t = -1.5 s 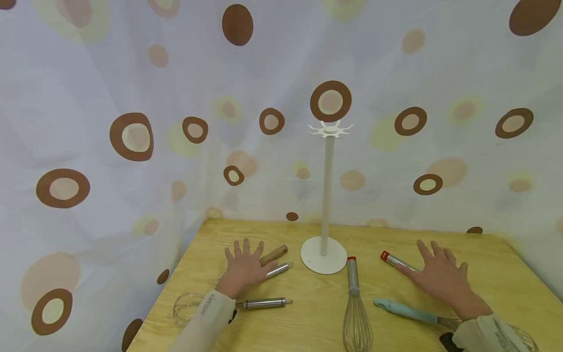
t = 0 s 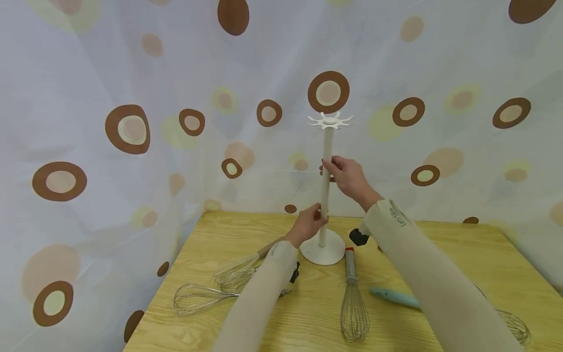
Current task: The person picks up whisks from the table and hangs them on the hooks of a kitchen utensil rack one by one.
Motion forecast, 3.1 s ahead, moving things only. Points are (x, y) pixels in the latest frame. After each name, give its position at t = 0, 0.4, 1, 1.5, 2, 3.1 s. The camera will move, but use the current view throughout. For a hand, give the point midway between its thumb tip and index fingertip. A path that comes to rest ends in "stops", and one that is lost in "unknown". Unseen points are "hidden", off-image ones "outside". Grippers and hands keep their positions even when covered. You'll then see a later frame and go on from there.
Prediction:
white utensil rack: (325, 192) (326, 198) (327, 211) (328, 221) stops
whisk with light blue handle: (406, 300) (406, 300) (406, 300) (406, 300) (406, 300) (434, 312)
left hand: (332, 213) (333, 221) (334, 238) (336, 247) (338, 240) (319, 140)
right hand: (326, 164) (327, 169) (328, 185) (329, 192) (338, 191) (399, 289)

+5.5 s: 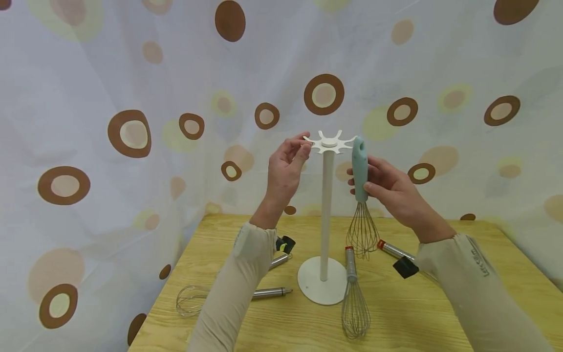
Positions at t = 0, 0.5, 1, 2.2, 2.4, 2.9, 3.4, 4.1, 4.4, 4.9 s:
whisk with light blue handle: (362, 198) (357, 202) (340, 205) stops
left hand: (315, 148) (316, 147) (316, 145) (324, 148) (327, 151) (320, 150) (315, 148) stops
right hand: (362, 171) (356, 174) (366, 186) (389, 240) (382, 247) (364, 255) (353, 258) (349, 259) (351, 262) (353, 262)

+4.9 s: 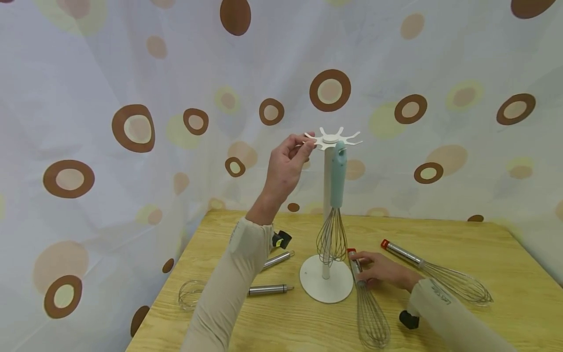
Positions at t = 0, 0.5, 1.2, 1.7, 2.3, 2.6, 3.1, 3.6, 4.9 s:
steel whisk with red cap: (362, 286) (366, 281) (380, 239) (371, 205) (363, 201) (357, 201) (351, 200) (343, 204) (343, 204)
steel whisk with red cap: (425, 265) (425, 265) (425, 265) (425, 265) (425, 265) (425, 265) (425, 265) (425, 265) (413, 261)
right hand: (356, 262) (361, 255) (379, 218) (373, 191) (367, 182) (362, 185) (365, 190) (373, 203) (399, 247)

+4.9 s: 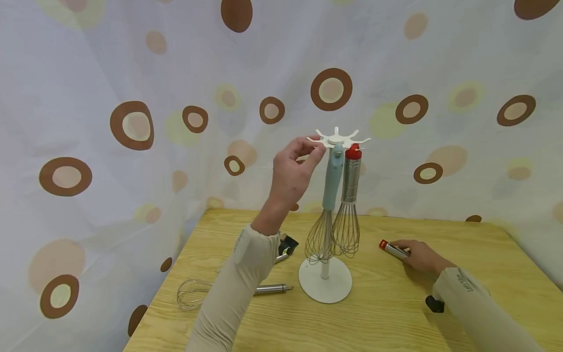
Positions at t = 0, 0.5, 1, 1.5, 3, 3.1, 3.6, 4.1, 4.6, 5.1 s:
steel whisk with red cap: (415, 261) (415, 267) (411, 255) (406, 229) (379, 202) (377, 202) (364, 202) (375, 204) stops
large steel whisk with loop: (256, 290) (256, 290) (256, 290) (256, 290) (256, 290) (256, 290) (256, 290) (256, 290) (256, 290) (245, 294)
left hand: (327, 150) (328, 150) (324, 147) (326, 146) (324, 146) (324, 146) (326, 147) (308, 186) (292, 256) (285, 284)
right hand: (398, 247) (397, 252) (393, 236) (393, 206) (371, 171) (370, 172) (368, 184) (380, 156) (368, 146) (368, 147)

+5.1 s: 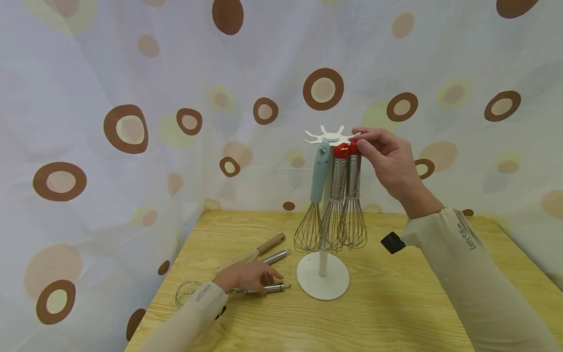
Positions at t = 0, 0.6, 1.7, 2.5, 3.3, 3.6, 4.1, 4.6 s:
white utensil rack: (325, 213) (327, 214) (330, 216) (334, 218) stops
large steel whisk with loop: (240, 290) (242, 285) (259, 261) (281, 235) (302, 201) (307, 200) (319, 205) (321, 213)
left hand: (282, 282) (282, 274) (287, 234) (294, 202) (315, 166) (321, 167) (330, 173) (322, 179)
right hand: (358, 144) (361, 144) (365, 144) (371, 146) (371, 145) (371, 145) (373, 144) (376, 142)

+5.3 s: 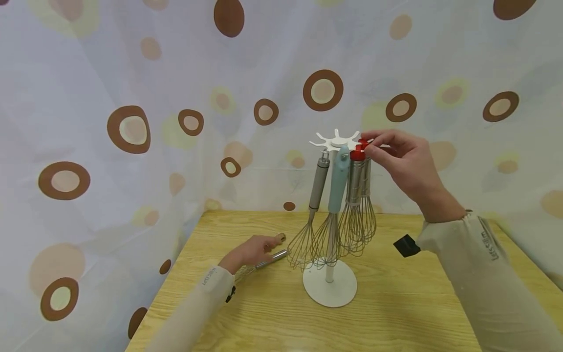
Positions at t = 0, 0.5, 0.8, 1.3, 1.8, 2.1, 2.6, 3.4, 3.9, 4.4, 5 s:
white utensil rack: (334, 219) (335, 219) (336, 219) (342, 221) (344, 221) (344, 221) (347, 222) (351, 223) (351, 222) (353, 223) (356, 222)
small steel whisk with loop: (259, 266) (264, 262) (264, 262) (266, 261) (270, 259) (271, 249) (280, 227) (318, 198) (323, 196) (334, 197) (344, 202)
left hand: (284, 247) (282, 252) (281, 254) (284, 253) (293, 246) (292, 235) (295, 206) (325, 183) (330, 182) (341, 182) (346, 191)
right hand: (369, 151) (371, 149) (372, 148) (379, 149) (381, 148) (381, 149) (386, 148) (390, 149) (389, 148) (391, 146) (393, 143)

